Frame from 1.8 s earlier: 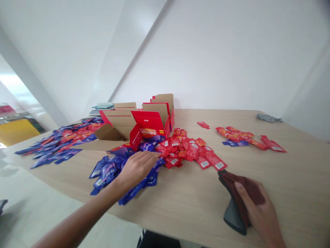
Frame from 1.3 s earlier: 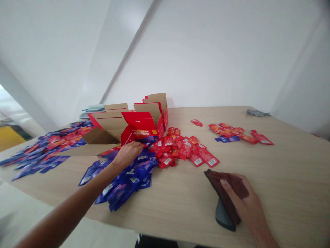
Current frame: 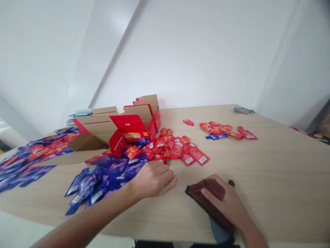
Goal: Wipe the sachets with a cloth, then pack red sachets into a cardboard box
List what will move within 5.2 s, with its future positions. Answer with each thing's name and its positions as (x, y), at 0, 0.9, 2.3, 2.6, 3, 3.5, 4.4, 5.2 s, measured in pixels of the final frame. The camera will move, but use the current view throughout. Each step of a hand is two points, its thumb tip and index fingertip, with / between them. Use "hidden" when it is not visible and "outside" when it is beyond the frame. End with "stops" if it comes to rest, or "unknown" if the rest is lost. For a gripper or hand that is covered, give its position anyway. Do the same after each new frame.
brown and grey cloth: (211, 207) (200, 195) hidden (249, 200) (220, 190) (216, 209) (221, 189) (254, 181)
blue sachet: (217, 136) (220, 134) (223, 172) (220, 195) (218, 206) (219, 185) (218, 204) (219, 204)
left hand: (177, 175)/(168, 181) (218, 147)/(216, 143) (232, 201)/(230, 192) outside/(230, 223) (223, 245)/(227, 229) (223, 243)/(226, 233) (221, 240)/(227, 228) (215, 245)/(223, 230)

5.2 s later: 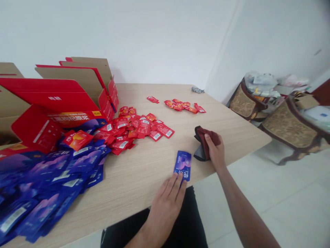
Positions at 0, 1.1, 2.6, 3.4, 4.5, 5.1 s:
brown and grey cloth: (205, 143) (203, 144) (169, 170) (194, 153) (193, 155) (192, 155)
blue sachet: (183, 166) (166, 169) (168, 178) (166, 176) hidden hidden
left hand: (181, 195)/(186, 183) (180, 195)/(180, 177) (174, 202)/(178, 193) (173, 197)/(175, 188) (30, 174)/(51, 158) (73, 134)/(80, 131)
right hand: (207, 135)/(209, 133) (204, 137)/(207, 134) (165, 167)/(165, 160) (194, 144)/(195, 139) (192, 146)/(193, 142) (191, 147)/(191, 143)

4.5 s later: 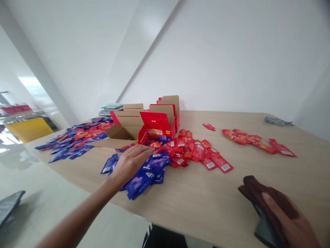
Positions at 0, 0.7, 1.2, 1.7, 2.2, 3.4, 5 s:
brown and grey cloth: (266, 209) (263, 208) (263, 209) (263, 209) (260, 207) (260, 221) hidden
red sachet: (156, 145) (156, 145) (156, 146) (156, 147) (156, 144) (213, 155) (212, 156)
blue sachet: hidden hidden (169, 139) (168, 146) stops
left hand: (148, 156)/(155, 152) (160, 142)/(162, 141) (170, 147)/(172, 144) (159, 154)/(157, 147) (158, 148)/(156, 144) (217, 160)/(211, 160) (240, 184)/(250, 181)
right hand: (263, 194)/(265, 190) (262, 194)/(262, 190) (259, 195)/(261, 191) (259, 197)/(259, 191) (256, 197)/(255, 190) (254, 203)/(251, 199) unknown

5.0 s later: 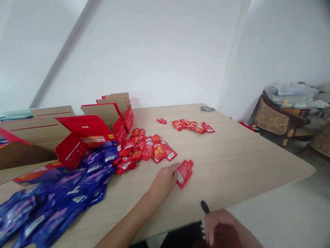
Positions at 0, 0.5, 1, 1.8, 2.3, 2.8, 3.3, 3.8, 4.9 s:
brown and grey cloth: hidden outside (169, 212) (168, 221) (180, 191) (168, 218) (188, 171) (201, 172) (202, 173)
red sachet: (184, 173) (176, 206) (179, 186) (175, 189) (170, 211) (176, 187) (170, 206) (176, 204) (164, 198)
left hand: (176, 172)/(184, 166) (168, 216)/(172, 208) outside/(176, 239) (167, 243)/(171, 246) (166, 243)/(172, 242) (166, 242)/(173, 242) (164, 243)/(173, 238) (167, 233)/(178, 221) (168, 206)/(170, 191)

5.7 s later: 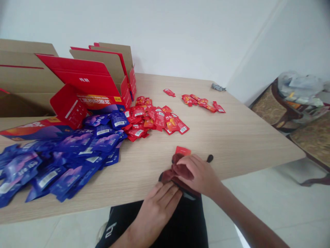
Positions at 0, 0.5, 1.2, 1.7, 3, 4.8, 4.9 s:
brown and grey cloth: (179, 176) (194, 143) (204, 150) (206, 150) (204, 150) hidden (246, 190)
red sachet: (182, 153) (180, 163) (179, 166) (177, 172) (146, 121) hidden hidden
red sachet: hidden hidden hidden hidden hidden (197, 140) (198, 150)
left hand: (176, 201)/(183, 191) (176, 200)/(183, 190) (179, 194)/(184, 185) (167, 190)/(176, 181) (150, 121)/(146, 122) (205, 164)/(201, 156) (206, 179)/(202, 165)
right hand: (180, 170)/(182, 163) (191, 141)/(195, 135) (205, 140)/(212, 137) (208, 140)/(213, 138) (206, 139)/(209, 138) unknown

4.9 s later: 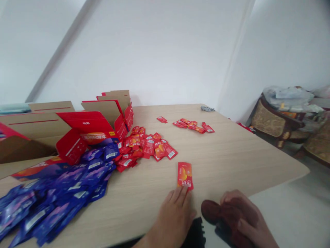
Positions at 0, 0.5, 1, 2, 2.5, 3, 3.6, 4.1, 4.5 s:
brown and grey cloth: (227, 220) (187, 192) (188, 164) (206, 168) (209, 169) (207, 169) (179, 189) (168, 176) (165, 207)
red sachet: (185, 176) (180, 190) (180, 186) (180, 187) (176, 205) (163, 196) (162, 193) (160, 196) (158, 187)
left hand: (194, 212)/(191, 193) (180, 233)/(187, 215) (180, 232)/(186, 217) (180, 226)/(186, 212) (174, 228)/(182, 219) (163, 178)/(164, 170) (164, 232)/(172, 219) (157, 232)/(169, 219) (159, 232)/(169, 223)
right hand: (232, 218)/(225, 205) (186, 187)/(188, 177) (186, 162)/(187, 155) (207, 159)/(211, 155) (211, 160)/(210, 155) (210, 162)/(210, 157) (176, 184)/(180, 174) (165, 172)/(167, 165) (163, 204)/(162, 195)

